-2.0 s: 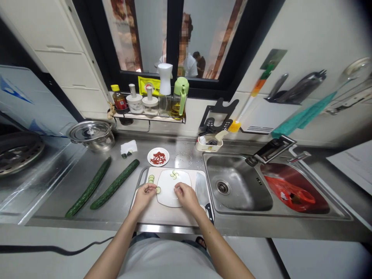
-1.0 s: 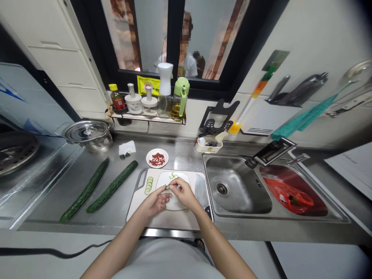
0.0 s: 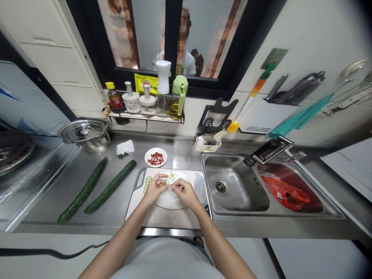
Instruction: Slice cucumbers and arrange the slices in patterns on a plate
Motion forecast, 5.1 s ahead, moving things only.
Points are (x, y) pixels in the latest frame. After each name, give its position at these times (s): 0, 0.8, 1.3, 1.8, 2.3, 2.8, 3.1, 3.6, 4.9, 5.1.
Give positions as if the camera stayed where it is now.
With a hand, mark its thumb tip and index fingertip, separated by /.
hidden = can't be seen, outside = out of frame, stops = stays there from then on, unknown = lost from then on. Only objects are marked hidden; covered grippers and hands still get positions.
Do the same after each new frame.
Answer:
thin cucumber slice: (169, 183) (178, 191) (181, 191) (181, 190) (183, 187) stops
left hand: (170, 185)/(167, 177) (178, 191)/(177, 183) (178, 190)/(181, 185) (180, 189)/(183, 188) (182, 186)/(184, 184) stops
right hand: (173, 186)/(172, 188) (182, 192)/(180, 195) (184, 192)/(184, 194) (184, 195)/(183, 195) (187, 193)/(185, 191) (186, 193)/(185, 192) (186, 192)/(185, 190) (186, 192)/(186, 192) (186, 192)/(186, 191) (188, 191)/(187, 188)

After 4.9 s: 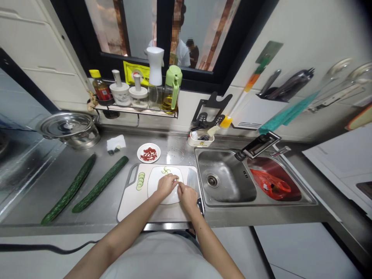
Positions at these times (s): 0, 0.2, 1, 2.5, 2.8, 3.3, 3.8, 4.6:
thin cucumber slice: hidden hidden hidden (139, 185) (139, 185) (139, 185) (154, 190) (160, 191)
left hand: (177, 181)/(178, 179) (177, 181)/(178, 178) (176, 180)/(177, 181) (138, 188)/(134, 184) (138, 188)/(134, 185) (138, 188)/(138, 187) (153, 188)/(151, 187) (158, 187)/(163, 189)
right hand: (180, 186)/(179, 185) (181, 185)/(180, 183) (180, 186)/(179, 186) (179, 185)/(178, 182) (179, 186)/(177, 183) (179, 190)/(177, 188) (169, 187)/(167, 184) (163, 188)/(161, 190)

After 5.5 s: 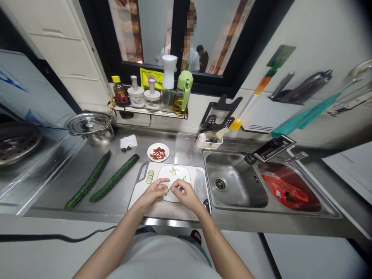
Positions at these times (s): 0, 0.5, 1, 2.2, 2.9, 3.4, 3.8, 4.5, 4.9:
thin cucumber slice: (170, 188) (171, 190) (171, 192) (185, 185) (185, 180) stops
left hand: (170, 190)/(170, 180) (170, 191)/(170, 192) (169, 192)/(170, 193) (184, 185)/(182, 187) (183, 181)/(181, 183) (184, 180)/(181, 179) stops
right hand: (172, 188)/(171, 190) (172, 188)/(172, 190) (173, 189)/(172, 192) (188, 184)/(188, 186) (189, 180)/(189, 181) (188, 180)/(189, 178) (188, 180)/(189, 178) stops

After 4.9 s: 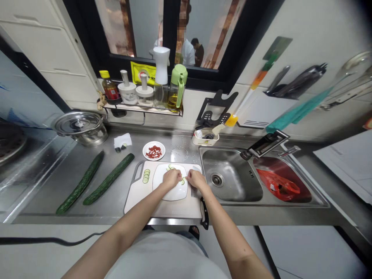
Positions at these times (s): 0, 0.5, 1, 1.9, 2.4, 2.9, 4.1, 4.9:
thin cucumber slice: (145, 181) (145, 181) (145, 181) (145, 181) (145, 181) (145, 181) (161, 177) (166, 179)
left hand: (181, 177)/(179, 178) (181, 177)/(180, 177) (181, 177)/(180, 178) (173, 178)/(174, 177) (165, 185)/(167, 185) (144, 181)/(141, 178) (160, 176)/(157, 169) (164, 175)/(165, 175)
right hand: (188, 177)/(189, 177) (187, 177)/(189, 177) (188, 177)/(189, 177) (187, 175)/(190, 172) (188, 175)/(188, 176) (186, 178)/(186, 181) (167, 177)/(163, 174) (170, 178)/(168, 179)

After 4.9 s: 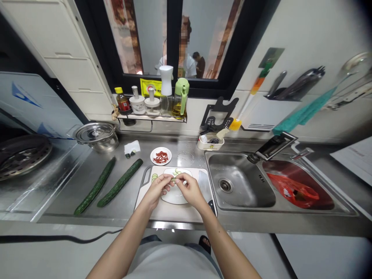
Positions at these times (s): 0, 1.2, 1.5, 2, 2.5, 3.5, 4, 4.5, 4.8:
thin cucumber slice: (173, 181) (174, 181) (175, 181) (176, 185) (178, 193) (175, 195) stops
left hand: (171, 177)/(172, 178) (177, 183)/(173, 173) (178, 183)/(174, 173) (179, 184)/(176, 175) (176, 190)/(176, 181) (172, 194)/(176, 191) stops
right hand: (177, 179)/(175, 181) (178, 184)/(177, 187) (178, 184)/(177, 187) (179, 185)/(178, 189) (180, 191)/(178, 194) (179, 196)/(178, 198) stops

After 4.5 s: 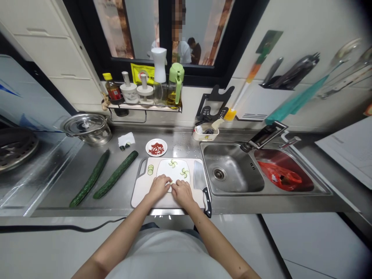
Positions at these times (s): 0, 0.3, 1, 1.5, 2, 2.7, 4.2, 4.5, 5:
thin cucumber slice: (150, 172) (150, 172) (150, 172) (150, 172) (150, 172) (149, 172) (163, 170) stops
left hand: (169, 184)/(171, 182) (168, 183)/(171, 182) (169, 183)/(170, 184) (169, 183)/(171, 184) (168, 181)/(168, 181) (150, 173)/(147, 171) (164, 169)/(161, 166) (160, 164)/(162, 167) (164, 164)/(166, 171)
right hand: (174, 188)/(172, 187) (175, 186)/(173, 185) (174, 187)/(173, 188) (174, 186)/(173, 187) (175, 183)/(173, 181) (180, 181)/(177, 179) (164, 165)/(164, 167) (168, 161)/(167, 164) (168, 164)/(167, 166)

